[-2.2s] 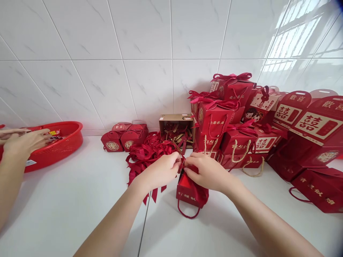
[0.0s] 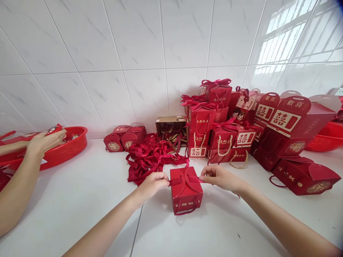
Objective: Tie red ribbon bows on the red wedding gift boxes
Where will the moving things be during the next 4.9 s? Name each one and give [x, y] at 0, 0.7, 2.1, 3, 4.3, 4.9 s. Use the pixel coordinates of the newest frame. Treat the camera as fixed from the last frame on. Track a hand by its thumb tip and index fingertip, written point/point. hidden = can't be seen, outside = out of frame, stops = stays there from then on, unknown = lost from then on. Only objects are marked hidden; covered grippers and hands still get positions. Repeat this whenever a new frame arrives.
small red gift box with rope handle: [186, 190] [186, 190] [186, 198] [185, 201] [186, 196] [186, 190]
red satin ribbon: [185, 178] [186, 176] [183, 172] [182, 172] [185, 149] [185, 177]
left hand: [170, 182]/[165, 186] [157, 190]/[160, 194] [158, 136]/[154, 139] [166, 124]/[170, 127] [177, 146]/[173, 126] [135, 181]/[143, 176]
right hand: [198, 177]/[204, 182] [210, 175]/[213, 183] [209, 132]/[214, 141] [203, 124]/[199, 124] [201, 151]/[188, 146] [236, 173]/[241, 181]

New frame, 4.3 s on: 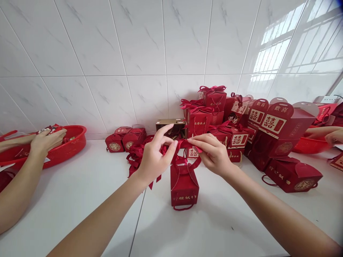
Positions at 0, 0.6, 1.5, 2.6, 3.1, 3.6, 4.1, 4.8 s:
small red gift box with rope handle: [184, 186] [185, 186] [185, 186] [190, 188] [188, 192] [186, 191] [185, 189] [184, 188]
red satin ribbon: [184, 145] [183, 174] [184, 174] [185, 171] [184, 169] [184, 173] stops
left hand: [177, 142]/[174, 126] [137, 177]/[144, 173] [179, 175]/[171, 174] [183, 174]/[189, 173] [178, 180]/[187, 176] [180, 175]/[186, 178] [173, 173]/[173, 179] [172, 172]/[168, 178]
right hand: [198, 147]/[187, 143] [230, 171]/[235, 178] [189, 170]/[199, 178] [190, 171]/[193, 178] [188, 179]/[189, 181] [188, 180]/[189, 182] [197, 178]/[198, 178] [201, 178]/[204, 178]

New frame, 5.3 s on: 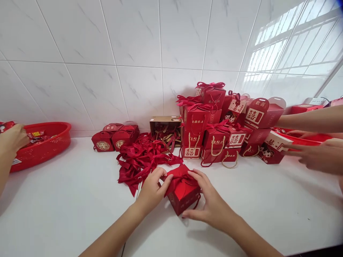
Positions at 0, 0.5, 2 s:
small red gift box with rope handle: [183, 191] [239, 137] [223, 121]
red satin ribbon: [181, 177] [248, 128] [224, 109]
left hand: [171, 175]/[167, 182] [175, 185]/[175, 168] [162, 179]/[164, 170]
right hand: [185, 211]/[189, 174] [233, 144]/[265, 120] [176, 168]/[177, 167]

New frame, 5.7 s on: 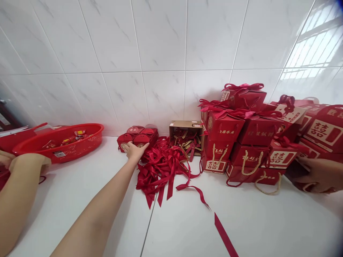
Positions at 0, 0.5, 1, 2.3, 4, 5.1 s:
small red gift box with rope handle: [144, 140] [146, 139] [199, 199] [203, 205] [203, 201] [208, 204]
red satin ribbon: hidden hidden outside [232, 211] [242, 213] [222, 209]
left hand: [145, 142]/[132, 141] [151, 145]/[138, 133] [184, 211]/[183, 174] [204, 190]/[204, 186] [191, 179]/[195, 175] [195, 173]/[197, 173]

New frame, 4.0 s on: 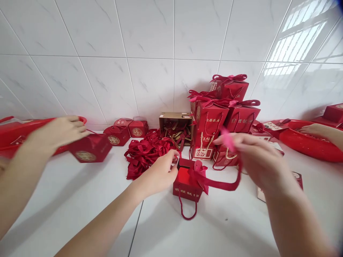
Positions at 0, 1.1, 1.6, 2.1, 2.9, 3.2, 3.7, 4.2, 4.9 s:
small red gift box with rope handle: [189, 181] [194, 184] [192, 184] [194, 183] [193, 201] [192, 201] [192, 204] stops
red satin ribbon: [220, 185] [206, 188] [201, 183] [189, 168] [193, 180] [193, 181] [191, 185] [191, 183] [193, 187]
left hand: [179, 164]/[183, 161] [182, 159]/[185, 159] [185, 162]/[184, 159] [165, 161]/[163, 160] [178, 185]/[164, 195] [176, 179]/[160, 187] [171, 208]/[175, 200] [145, 158]/[155, 157] [167, 139]/[169, 132]
right hand: [235, 146]/[234, 157] [192, 167]/[197, 173] [192, 167]/[197, 172] [204, 161]/[203, 164] [213, 180]/[229, 186] [220, 180]/[233, 187] [214, 197]/[222, 216] [234, 161]/[231, 159] [229, 142]/[228, 138]

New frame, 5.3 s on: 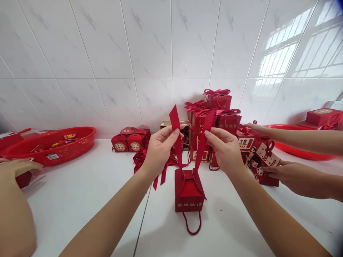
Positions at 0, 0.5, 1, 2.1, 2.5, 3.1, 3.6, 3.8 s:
small red gift box with rope handle: [189, 191] [189, 191] [189, 191] [189, 191] [188, 191] [191, 196] [190, 205] [191, 207]
red satin ribbon: [188, 168] [196, 139] [189, 157] [188, 178] [187, 180] [189, 186] [190, 182] [190, 185]
left hand: [180, 130]/[184, 123] [197, 141]/[181, 118] [185, 148]/[185, 135] [155, 178]/[157, 176] [182, 184]/[174, 177] [170, 179]/[170, 187] [187, 184]/[193, 187] [182, 188]/[192, 189]
right hand: [206, 134]/[206, 129] [200, 137]/[196, 137] [200, 155]/[191, 158] [231, 173]/[231, 164] [196, 175]/[196, 182] [211, 190]/[224, 197] [194, 182]/[195, 187] [185, 189]/[193, 194]

